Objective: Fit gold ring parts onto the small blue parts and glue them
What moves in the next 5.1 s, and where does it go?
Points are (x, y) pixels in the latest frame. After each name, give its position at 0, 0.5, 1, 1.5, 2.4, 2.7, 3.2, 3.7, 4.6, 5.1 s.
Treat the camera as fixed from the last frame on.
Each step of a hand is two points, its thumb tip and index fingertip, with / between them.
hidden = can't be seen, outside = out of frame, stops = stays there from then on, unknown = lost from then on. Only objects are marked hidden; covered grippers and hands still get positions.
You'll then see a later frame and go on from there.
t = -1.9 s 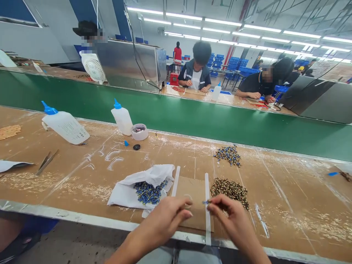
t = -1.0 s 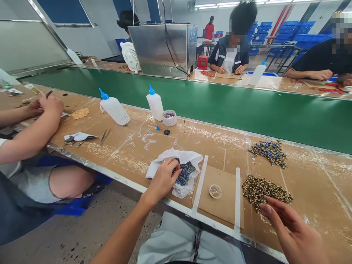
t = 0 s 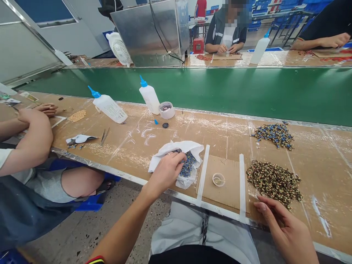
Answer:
thin wooden glue stick: (218, 180) (218, 180) (218, 178) (220, 177) (227, 192) (227, 193) (226, 193) (223, 178) (220, 177) (220, 177)
small blue part: hidden hidden (208, 184) (217, 193) (219, 194) (220, 194) (220, 194) (218, 192) stops
left hand: (181, 162)/(186, 164) (191, 172)/(196, 173) (208, 186)/(210, 185) (217, 196)/(219, 197) (219, 197)/(220, 199) (219, 197)/(220, 199) (219, 197)/(220, 199) (218, 195)/(219, 196) (215, 190)/(217, 193) (216, 191)/(219, 193)
right hand: (261, 208)/(257, 200) (255, 200)/(252, 195) (223, 177)/(221, 179) (225, 173)/(220, 177) (235, 190)/(233, 189) (233, 191)/(232, 190) (232, 193)/(230, 192) (229, 181)/(226, 179) (303, 178)/(297, 178) (307, 180)/(312, 183)

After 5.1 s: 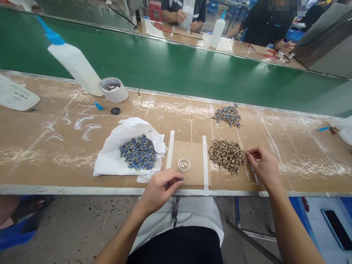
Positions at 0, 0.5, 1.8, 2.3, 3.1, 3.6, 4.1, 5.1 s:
small blue part: (182, 180) (185, 184) (183, 187) (185, 187) (186, 186) (186, 188) (186, 187) hidden
small gold ring part: hidden (199, 180) (186, 188) (188, 186) (188, 184) (189, 185) (187, 185) hidden
left hand: (181, 181)/(184, 182) (185, 185)/(186, 188) (182, 188)/(182, 194) (185, 188)/(185, 190) (184, 187)/(184, 192) (185, 186)/(183, 193) (183, 186)/(183, 194) (133, 144)/(135, 149)
right hand: (248, 152)/(251, 154) (202, 184)/(201, 181) (189, 188)/(191, 196) (189, 189)/(189, 191) (190, 187)/(190, 189) (191, 189)/(191, 195) (189, 188)/(190, 196) (248, 163)/(246, 160)

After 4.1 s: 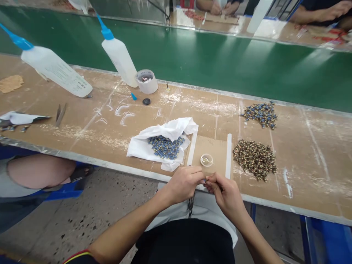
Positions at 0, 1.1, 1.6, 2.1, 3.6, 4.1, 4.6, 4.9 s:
left hand: (203, 179)/(202, 186) (160, 132)/(161, 137) unknown
right hand: (208, 181)/(209, 189) (281, 168)/(277, 165) (278, 161)/(268, 160) (287, 171)/(280, 168) (206, 158)/(201, 160) unknown

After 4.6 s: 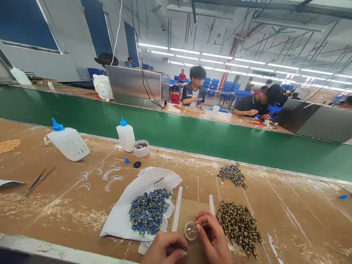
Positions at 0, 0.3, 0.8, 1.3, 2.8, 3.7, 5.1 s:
thin wooden glue stick: (194, 229) (197, 229) (205, 228) (201, 244) (199, 248) (197, 230) (197, 230)
small blue part: hidden (188, 251) (191, 250) (193, 251) (192, 252) (190, 246) outside
small gold ring part: hidden hidden hidden hidden hidden (253, 237) outside
right hand: (198, 225)/(195, 229) (201, 227)/(200, 229) (211, 227)/(210, 227) (210, 240)/(210, 241) (207, 247)/(206, 245) (254, 248)/(252, 238) outside

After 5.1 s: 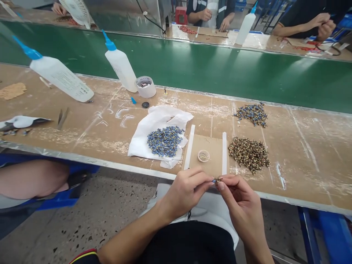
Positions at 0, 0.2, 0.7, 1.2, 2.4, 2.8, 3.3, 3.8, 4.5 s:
small blue part: (213, 181) (213, 183) (214, 189) (208, 193) (204, 175) (202, 174) (203, 173) (210, 185) hidden
small gold ring part: (217, 180) (217, 181) (217, 188) (211, 191) (206, 174) (205, 173) (205, 171) (214, 185) hidden
left hand: (212, 183)/(214, 183) (210, 183)/(214, 185) (207, 186)/(206, 197) (204, 190)/(204, 199) (202, 174)/(201, 179) (200, 170)/(199, 179) (201, 173)/(200, 181) (211, 178)/(202, 198) (165, 143)/(164, 142)
right hand: (219, 186)/(219, 185) (219, 189)/(219, 188) (218, 193)/(222, 201) (213, 195)/(216, 204) (208, 178)/(207, 182) (207, 175)/(207, 181) (207, 176)/(205, 176) (210, 189)/(207, 185) (254, 143)/(252, 142)

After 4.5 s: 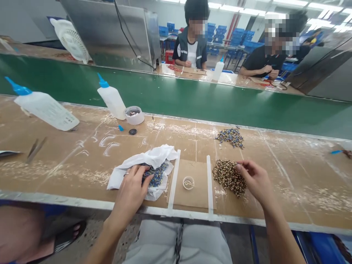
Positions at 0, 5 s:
left hand: (152, 174)/(151, 172) (181, 205)/(180, 204)
right hand: (236, 167)/(235, 166) (238, 195)/(237, 188)

